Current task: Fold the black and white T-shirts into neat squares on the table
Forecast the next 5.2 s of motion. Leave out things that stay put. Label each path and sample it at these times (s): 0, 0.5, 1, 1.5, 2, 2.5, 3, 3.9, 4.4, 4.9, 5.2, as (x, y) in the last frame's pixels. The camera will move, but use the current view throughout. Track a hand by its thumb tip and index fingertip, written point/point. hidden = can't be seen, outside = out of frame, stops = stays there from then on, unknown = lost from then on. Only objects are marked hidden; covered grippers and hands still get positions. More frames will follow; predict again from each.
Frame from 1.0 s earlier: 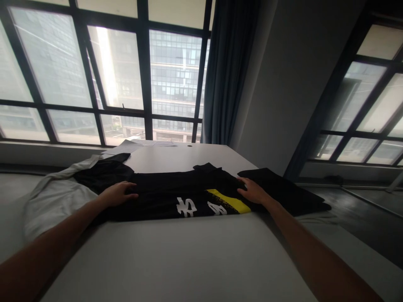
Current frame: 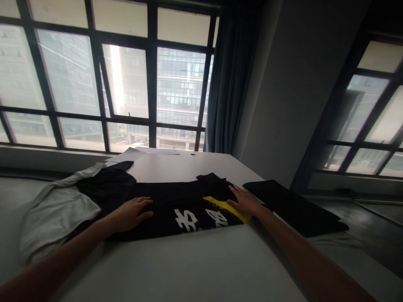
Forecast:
black T-shirt with yellow and white print: (183, 208) (189, 209) (187, 208) (179, 216) (176, 218) (184, 215) (187, 217) (182, 214) (171, 205) (171, 209) (177, 205)
left hand: (150, 213)/(152, 203) (156, 221)/(161, 206) (153, 225)/(159, 207) (150, 187)/(149, 187) (146, 182)/(148, 181) (129, 198)/(140, 196) (134, 210)/(132, 212) (142, 208)/(147, 200) (139, 209)/(141, 205) (138, 210)/(141, 210) (151, 218)/(155, 216)
right hand: (228, 201)/(230, 187) (260, 217)/(256, 210) (240, 213)/(237, 201) (213, 182)/(214, 179) (214, 180)/(211, 177) (247, 211)/(237, 205) (247, 220)/(248, 219) (218, 212)/(224, 201) (206, 178)/(212, 178) (196, 180)/(199, 176) (201, 176)/(202, 171)

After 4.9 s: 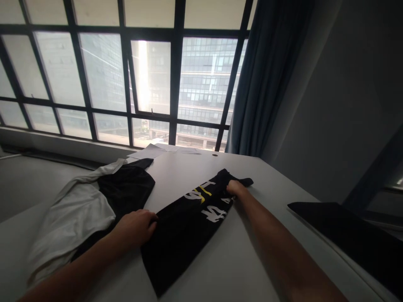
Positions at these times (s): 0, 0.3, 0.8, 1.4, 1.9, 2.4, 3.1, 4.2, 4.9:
black T-shirt with yellow and white print: (191, 222) (201, 221) (246, 266) (262, 287) (248, 256) (252, 259) (259, 264) (253, 258) outside
left hand: (154, 224)/(158, 222) (169, 240)/(174, 234) (193, 275)/(199, 270) (204, 266)/(209, 271) (206, 240)/(200, 216) (209, 258)/(210, 244) (212, 266)/(212, 245) (199, 243)/(206, 231) (230, 296)/(224, 278)
right hand: (222, 188)/(224, 183) (228, 184)/(229, 177) (258, 247)/(246, 246) (270, 264)/(258, 263) (253, 242)/(249, 234) (258, 224)/(258, 238) (255, 246)/(251, 228) (271, 253)/(252, 232) (290, 276)/(281, 272)

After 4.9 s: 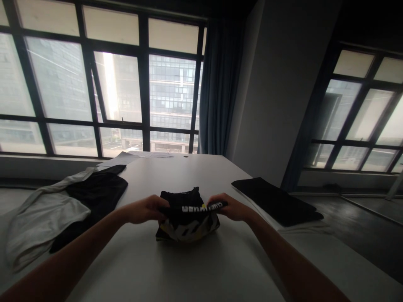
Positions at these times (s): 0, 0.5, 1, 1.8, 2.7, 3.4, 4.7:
black T-shirt with yellow and white print: (187, 217) (183, 208) (179, 209) (179, 211) (231, 172) stops
black Nike T-shirt: (100, 198) (100, 198) (100, 198) (100, 198) (100, 198) (100, 198) (175, 213)
left hand: (168, 217)/(171, 217) (173, 206)/(174, 200) (180, 233)/(188, 222) (181, 223)/(183, 205) (167, 198)/(168, 194) (147, 194)/(144, 191) (157, 216)/(159, 204)
right hand: (207, 209)/(206, 211) (194, 207)/(193, 197) (192, 211)/(194, 200) (181, 225)/(178, 207) (222, 174)/(224, 173) (199, 203)/(197, 197) (206, 202)/(202, 197)

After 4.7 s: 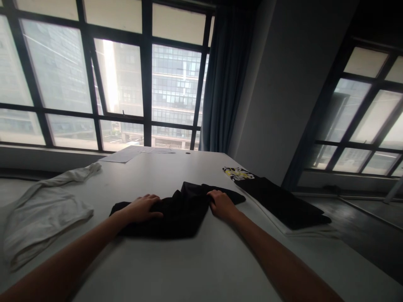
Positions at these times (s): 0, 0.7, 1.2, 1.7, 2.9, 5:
black Nike T-shirt: (178, 211) (173, 232) (172, 198) (178, 214) (182, 174) (173, 198)
left hand: (161, 215)/(163, 202) (132, 200)/(135, 198) (131, 214)/(139, 200) (128, 203)/(126, 195) (115, 152)/(113, 151) (111, 201)/(106, 201)
right hand: (211, 202)/(206, 196) (236, 190)/(234, 190) (224, 204)/(222, 198) (228, 200)/(235, 204) (232, 156)/(233, 152) (235, 188)/(236, 189)

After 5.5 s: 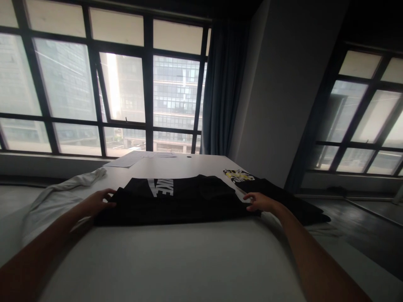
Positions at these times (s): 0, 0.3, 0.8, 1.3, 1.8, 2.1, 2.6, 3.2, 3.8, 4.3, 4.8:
black Nike T-shirt: (178, 201) (178, 202) (180, 212) (176, 232) (172, 225) (171, 216) (176, 225) (175, 220) (162, 210) (164, 202) (185, 201)
left hand: (115, 203)/(116, 195) (106, 218)/(115, 202) (133, 210)/(136, 197) (134, 206)/(132, 205) (126, 200)/(129, 198) (124, 184)/(127, 184) (112, 204)/(120, 204) (134, 211)/(137, 201) (129, 207)/(126, 201) (124, 207)/(125, 208) (156, 227)/(158, 230)
right hand: (246, 209)/(243, 201) (242, 213)/(241, 206) (234, 204)/(230, 195) (226, 198)/(227, 196) (206, 186)/(204, 182) (216, 165)/(215, 162) (236, 204)/(234, 202) (221, 218)/(227, 204) (202, 198)/(205, 193) (176, 195)/(183, 188) (190, 197)/(189, 194)

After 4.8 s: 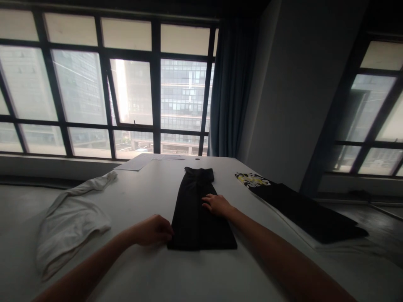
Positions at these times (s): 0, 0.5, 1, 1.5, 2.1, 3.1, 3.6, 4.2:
black Nike T-shirt: (199, 209) (213, 211) (214, 221) (207, 209) (206, 212) (202, 212) (199, 217) (198, 215)
left hand: (171, 240)/(172, 242) (191, 230)/(195, 231) (191, 235)/(190, 238) (191, 222)/(188, 210) (187, 235)/(190, 227) (180, 199)/(179, 200) (176, 217)/(178, 203) (190, 222)/(184, 207)
right hand: (203, 205)/(201, 200) (247, 225)/(233, 218) (246, 232)/(244, 231) (226, 210)/(226, 203) (237, 224)/(228, 217) (223, 202)/(220, 197) (224, 213)/(218, 204) (206, 224)/(204, 211)

